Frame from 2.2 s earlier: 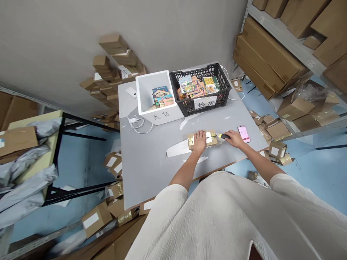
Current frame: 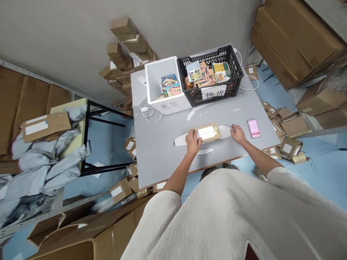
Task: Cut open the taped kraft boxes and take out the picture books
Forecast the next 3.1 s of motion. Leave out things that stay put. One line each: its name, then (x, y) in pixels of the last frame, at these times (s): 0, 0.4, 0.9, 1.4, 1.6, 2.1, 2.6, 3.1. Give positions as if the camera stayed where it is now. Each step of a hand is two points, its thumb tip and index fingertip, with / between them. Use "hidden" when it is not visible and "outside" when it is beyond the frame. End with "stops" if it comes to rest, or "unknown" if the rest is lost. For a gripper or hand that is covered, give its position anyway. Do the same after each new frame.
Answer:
black and yellow utility knife: (233, 130) (222, 143) stops
left hand: (200, 138)/(198, 130) (198, 138)/(190, 130) (199, 139)/(190, 128) (197, 141)/(197, 134) (195, 140)/(196, 135) (201, 145)/(202, 142) (197, 145)/(191, 136) (201, 144)/(196, 127)
right hand: (231, 130)/(230, 127) (219, 129)/(216, 123) (217, 127)/(218, 120) (214, 124)/(211, 122) (214, 124)/(211, 122) (214, 131)/(211, 122) stops

